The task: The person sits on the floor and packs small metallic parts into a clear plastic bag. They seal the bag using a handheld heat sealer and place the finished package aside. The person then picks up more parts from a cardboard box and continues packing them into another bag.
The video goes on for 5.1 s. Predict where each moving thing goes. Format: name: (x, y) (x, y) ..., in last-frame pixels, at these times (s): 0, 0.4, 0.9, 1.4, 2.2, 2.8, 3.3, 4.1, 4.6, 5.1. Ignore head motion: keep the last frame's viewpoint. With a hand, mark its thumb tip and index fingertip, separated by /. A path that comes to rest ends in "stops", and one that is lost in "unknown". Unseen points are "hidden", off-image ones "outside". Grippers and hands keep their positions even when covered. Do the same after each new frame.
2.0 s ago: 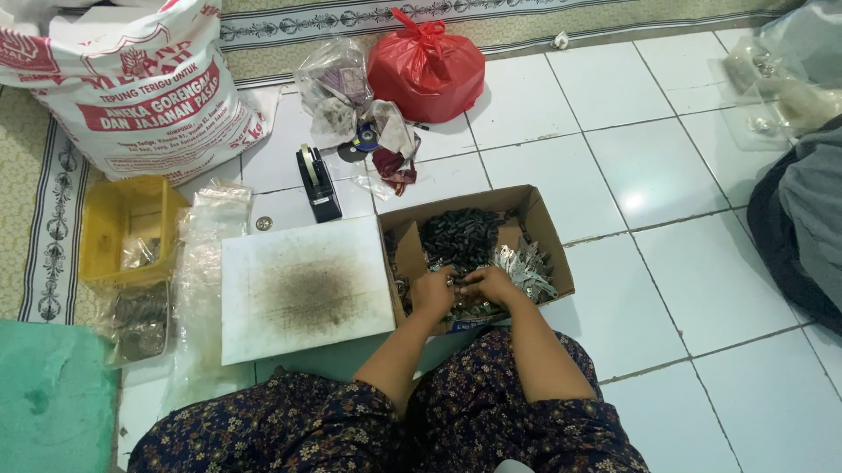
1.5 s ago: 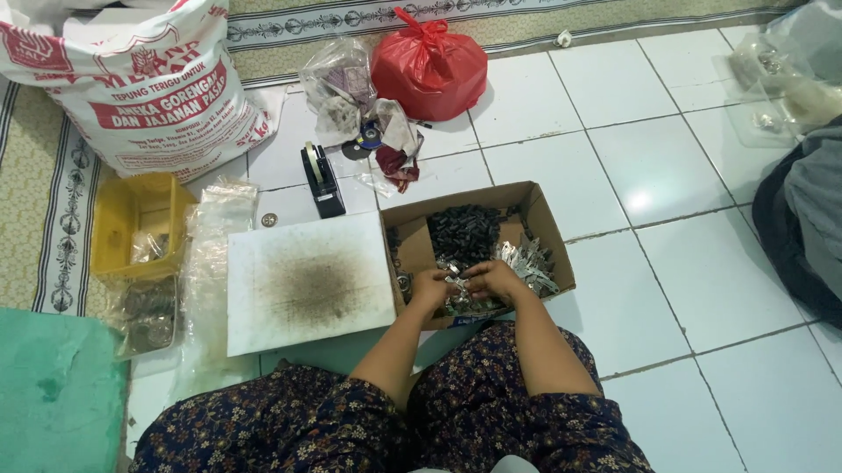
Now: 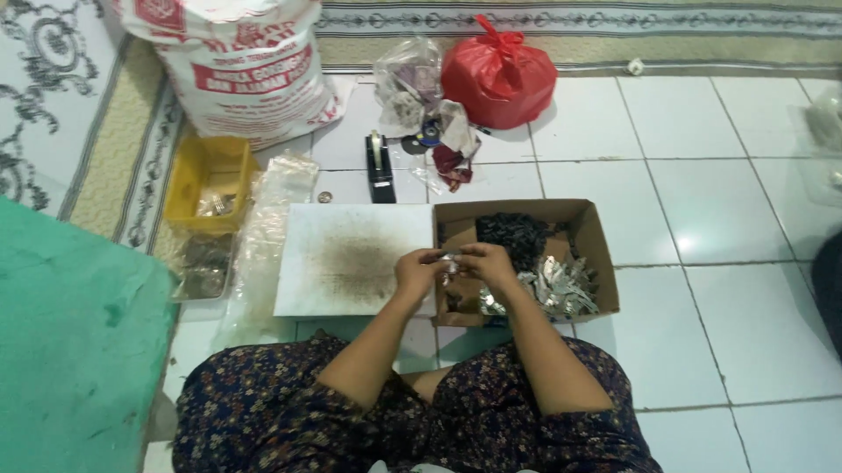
bunch of small silver metal plates: (450, 261) (363, 257) (372, 263) stops
left hand: (449, 264)/(440, 251) (359, 265)/(354, 253) (364, 252)/(363, 240) (500, 294)/(501, 292) (492, 301)/(490, 301) (492, 306)/(492, 304) (504, 286)/(501, 277) (511, 287)/(500, 274) (507, 281)/(504, 278) (502, 275)/(498, 271)
right hand: (455, 259)/(460, 249) (368, 262)/(368, 249) (464, 247)/(457, 235) (506, 295)/(502, 289) (501, 297)/(500, 298) (509, 303)/(506, 298) (515, 286)/(517, 279) (515, 288)/(515, 279) (515, 289)/(514, 278) (504, 272)/(507, 270)

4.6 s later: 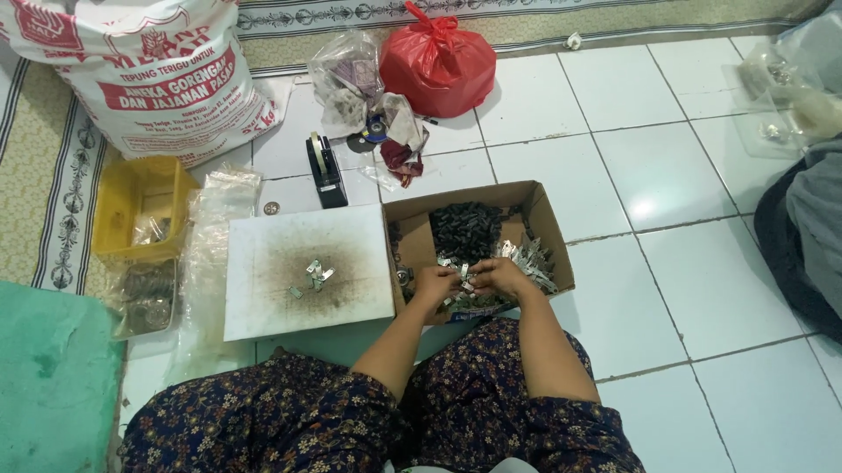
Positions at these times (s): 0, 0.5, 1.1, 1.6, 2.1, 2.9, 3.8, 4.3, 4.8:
bunch of small silver metal plates: (466, 275) (456, 269) (301, 273) (308, 277) hidden hidden hidden hidden hidden
bunch of small silver metal plates: hidden hidden hidden hidden hidden hidden (461, 275) (463, 275) (440, 267)
left hand: (462, 275)/(460, 272) (453, 271)/(450, 266) (296, 278)/(299, 282) (320, 271)/(318, 260) (455, 289)/(455, 289) (446, 285)/(447, 288) (455, 277)/(455, 274) (459, 276)/(454, 271) (431, 262)/(428, 257)
right hand: (470, 282)/(469, 270) (455, 267)/(460, 265) (303, 277)/(308, 269) (408, 254)/(403, 245) (466, 291)/(461, 284) (461, 293)/(459, 285) (467, 274)/(468, 267) (465, 273)/(467, 267) (437, 258)/(438, 254)

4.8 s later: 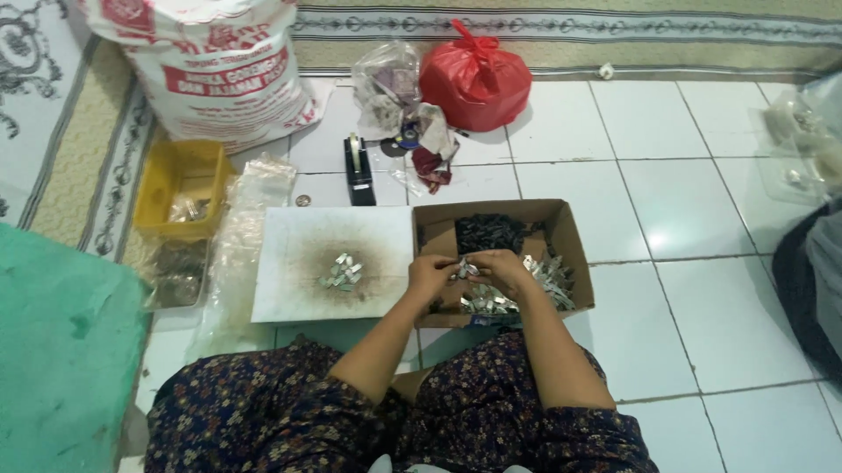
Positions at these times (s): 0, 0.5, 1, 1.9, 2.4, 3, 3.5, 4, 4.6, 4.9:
bunch of small silver metal plates: (464, 269) (330, 258) hidden hidden hidden hidden hidden hidden hidden hidden
bunch of small silver metal plates: hidden hidden hidden hidden hidden (482, 282) (483, 279) (484, 277) (479, 272) (432, 265)
left hand: (456, 263)/(453, 259) (317, 253)/(322, 255) (432, 269)/(434, 262) (466, 300)/(466, 300) (463, 299)/(463, 300) (483, 279)/(478, 276) (480, 279)/(473, 271) (477, 275)/(469, 269) (476, 275)/(471, 266) (426, 268)/(425, 259)
right hand: (464, 259)/(463, 257) (334, 268)/(335, 253) (451, 263)/(447, 252) (487, 309)/(481, 302) (486, 306)/(484, 298) (487, 285)/(489, 279) (488, 273)/(488, 272) (489, 278)/(494, 267) (483, 275)/(486, 264) (431, 271)/(435, 256)

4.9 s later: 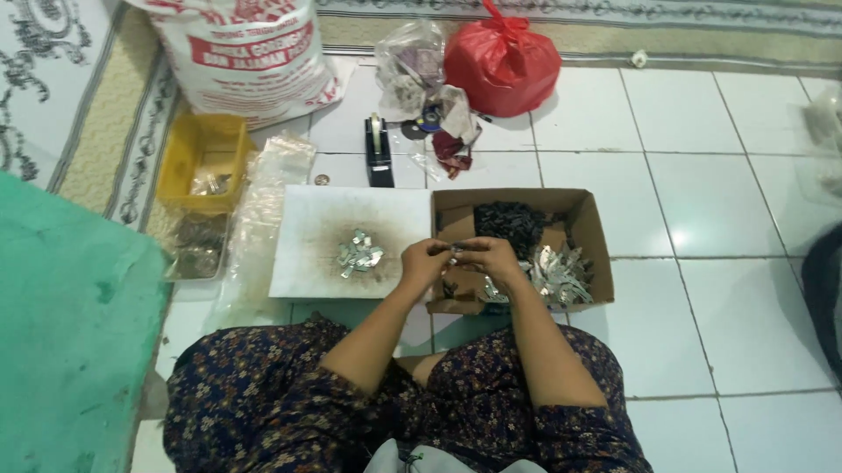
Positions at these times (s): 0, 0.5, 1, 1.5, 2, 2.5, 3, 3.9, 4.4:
bunch of small silver metal plates: (455, 252) (353, 240) hidden hidden hidden hidden hidden hidden hidden
bunch of small silver metal plates: hidden hidden hidden hidden hidden hidden (500, 270) (480, 256) (367, 247)
left hand: (449, 255)/(447, 245) (345, 247)/(344, 239) (385, 239)/(386, 225) (490, 282)/(493, 284) (480, 291)/(476, 286) (477, 286)/(478, 289) (496, 270)/(495, 262) (473, 261)/(472, 251) (360, 248)/(363, 239)
right hand: (454, 258)/(458, 243) (360, 247)/(357, 233) (463, 234)/(458, 222) (496, 276)/(491, 269) (493, 302)/(488, 287) (494, 295)/(490, 289) (501, 271)/(505, 267) (486, 258)/(484, 247) (373, 250)/(372, 235)

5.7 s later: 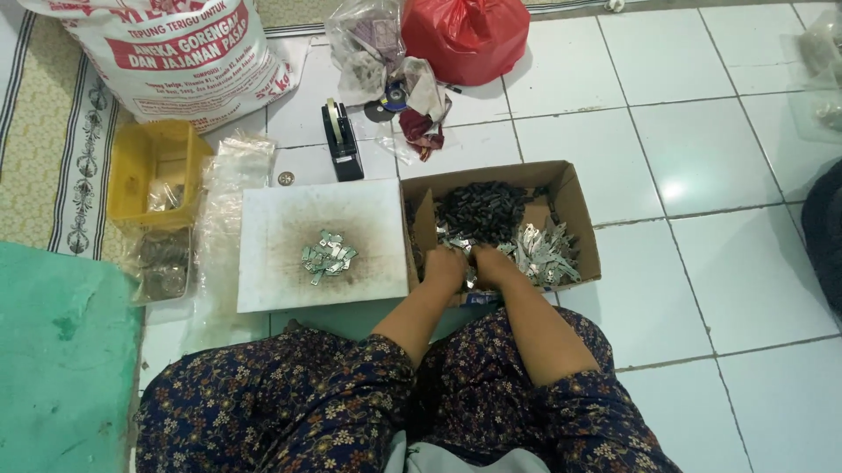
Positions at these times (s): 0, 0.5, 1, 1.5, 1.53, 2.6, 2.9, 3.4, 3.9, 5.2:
bunch of small silver metal plates: hidden hidden hidden (472, 257) (472, 257) (415, 242) (334, 246) hidden hidden hidden
left hand: (456, 264)/(452, 264) (458, 267)/(455, 263) (456, 268)/(454, 271) (465, 255)/(467, 251) (466, 255)/(467, 251) (411, 242)/(411, 239) (328, 249)/(329, 250) (309, 252)/(306, 247) (469, 268)/(472, 268) (452, 276)/(453, 270)
right hand: (477, 288)/(471, 261) (469, 289)/(465, 276) (467, 284)/(462, 272) (475, 261)/(476, 251) (475, 261)/(476, 250) (418, 247)/(422, 229) (341, 248)/(345, 240) (392, 227)/(389, 215) (480, 264)/(473, 256) (454, 290)/(454, 267)

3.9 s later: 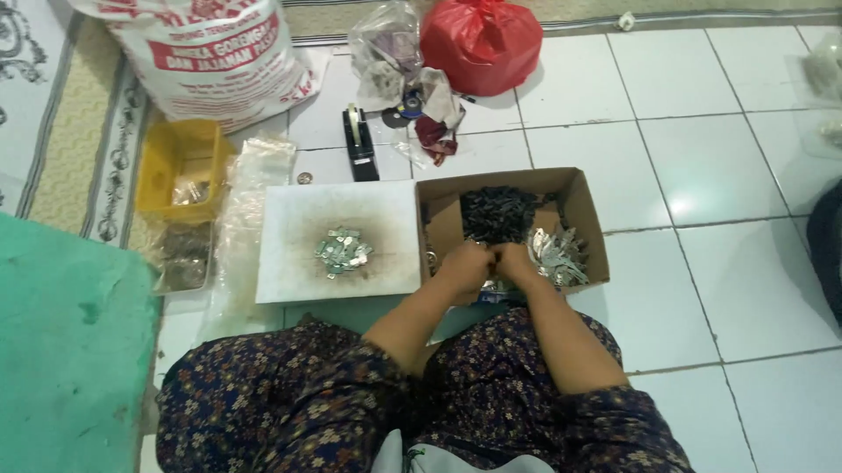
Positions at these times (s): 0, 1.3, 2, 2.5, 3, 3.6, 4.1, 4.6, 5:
bunch of small silver metal plates: hidden hidden hidden (489, 262) (486, 250) (488, 249) (491, 246) (394, 235) (334, 238)
left hand: (486, 267)/(488, 267) (468, 276)/(468, 271) (467, 281)/(467, 276) (483, 263)/(486, 257) (479, 254)/(477, 250) (486, 252)/(479, 246) (490, 247)/(481, 240) (392, 241)/(384, 233) (316, 241)/(318, 234)
right hand: (495, 265)/(488, 258) (470, 289)/(469, 268) (479, 292)/(476, 282) (493, 267)/(495, 258) (489, 249)/(490, 246) (493, 254)/(494, 243) (495, 247)/(495, 240) (397, 236)/(399, 229) (353, 238)/(349, 228)

